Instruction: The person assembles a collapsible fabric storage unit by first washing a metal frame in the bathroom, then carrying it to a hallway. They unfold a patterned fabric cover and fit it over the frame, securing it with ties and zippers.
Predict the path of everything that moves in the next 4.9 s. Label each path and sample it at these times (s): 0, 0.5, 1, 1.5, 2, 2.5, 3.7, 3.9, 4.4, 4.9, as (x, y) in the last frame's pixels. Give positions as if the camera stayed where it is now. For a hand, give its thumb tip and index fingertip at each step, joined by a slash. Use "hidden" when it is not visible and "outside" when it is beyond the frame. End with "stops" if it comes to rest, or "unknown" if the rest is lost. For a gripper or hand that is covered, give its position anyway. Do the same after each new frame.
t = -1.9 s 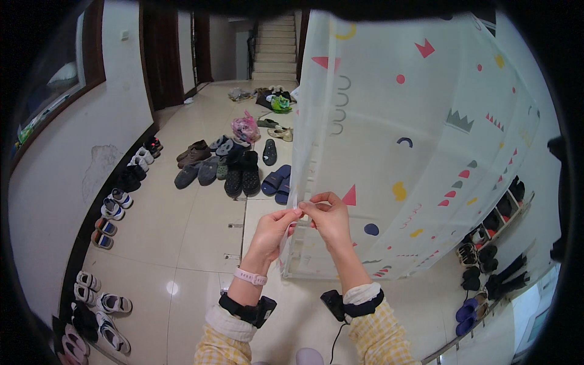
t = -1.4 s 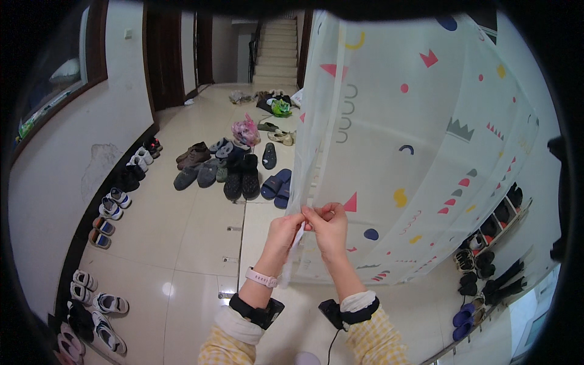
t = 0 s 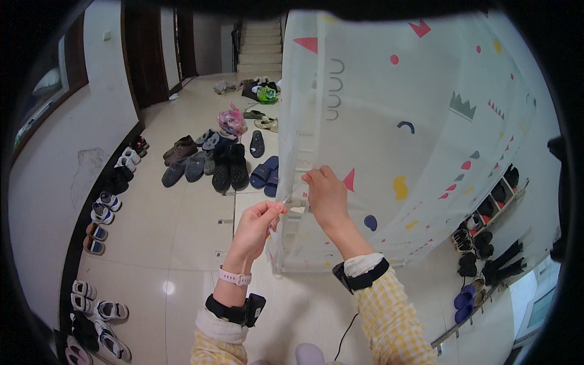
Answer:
patterned translucent fabric cover: (397, 135) (389, 143) (382, 153) (374, 151) (373, 151) (374, 152) (371, 165) (370, 167) (339, 183) (377, 181)
left hand: (280, 204)/(285, 212) (278, 214)/(284, 217) (273, 220)/(282, 215) (279, 203)/(280, 190) (273, 207)/(275, 193) (270, 195)/(276, 189) (268, 209)/(267, 209) (268, 223)/(263, 217) (267, 258)/(259, 245) (276, 271)/(274, 270)
right hand: (308, 179)/(310, 178) (319, 199)/(315, 196) (303, 188)/(305, 184) (289, 204)/(290, 200) (304, 207)/(302, 200) (292, 196)/(294, 194) (306, 191)/(308, 192) (308, 198)/(310, 197) (284, 271)/(286, 266) (281, 269)/(282, 271)

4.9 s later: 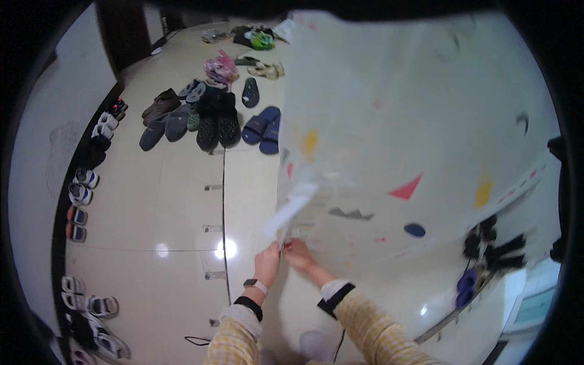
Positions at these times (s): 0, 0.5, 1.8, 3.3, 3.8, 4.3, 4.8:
patterned translucent fabric cover: (401, 146) (434, 79) (438, 70) (427, 95) (400, 171) (382, 190) (367, 195)
left hand: (277, 250)/(275, 248) (285, 253)/(284, 254) (290, 251)/(289, 252) (286, 248)/(285, 249) (273, 252)/(272, 252) (270, 249)/(268, 248) (276, 260)/(270, 259)
right hand: (282, 247)/(283, 248) (292, 249)/(294, 246) (360, 162)/(363, 153) (361, 179)/(404, 141) (300, 262)/(299, 252) (282, 244)/(279, 241) (289, 252)/(288, 249)

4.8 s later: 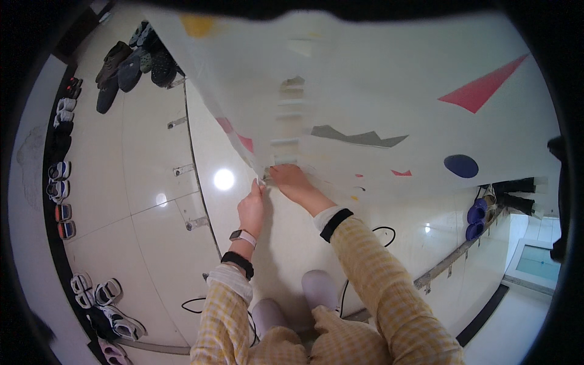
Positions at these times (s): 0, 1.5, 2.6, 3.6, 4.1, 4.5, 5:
patterned translucent fabric cover: (365, 100) (323, 98) (353, 83) (342, 89) (325, 93) (320, 93) (315, 94)
left hand: (262, 190)/(256, 189) (265, 189)/(269, 191) (269, 191)/(271, 197) (267, 194)/(269, 201) (261, 193)/(263, 198) (255, 192)/(257, 197) (256, 204)/(262, 204)
right hand: (275, 178)/(274, 174) (274, 197)/(275, 193) (273, 190)/(272, 177) (273, 201)/(270, 191) (280, 182)/(277, 179) (280, 171)/(278, 165) (277, 178)/(276, 178)

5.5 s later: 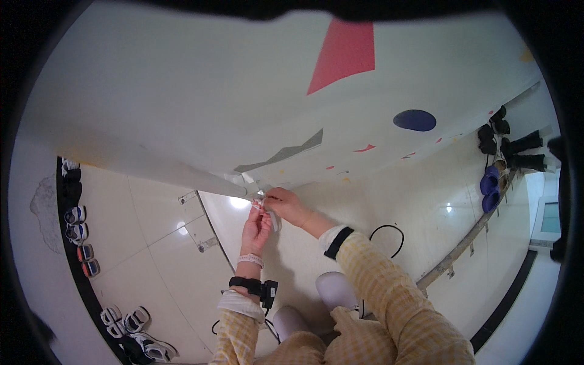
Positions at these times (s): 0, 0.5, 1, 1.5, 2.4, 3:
patterned translucent fabric cover: (292, 100) (286, 107) (283, 105) (281, 103) (285, 108) (289, 99)

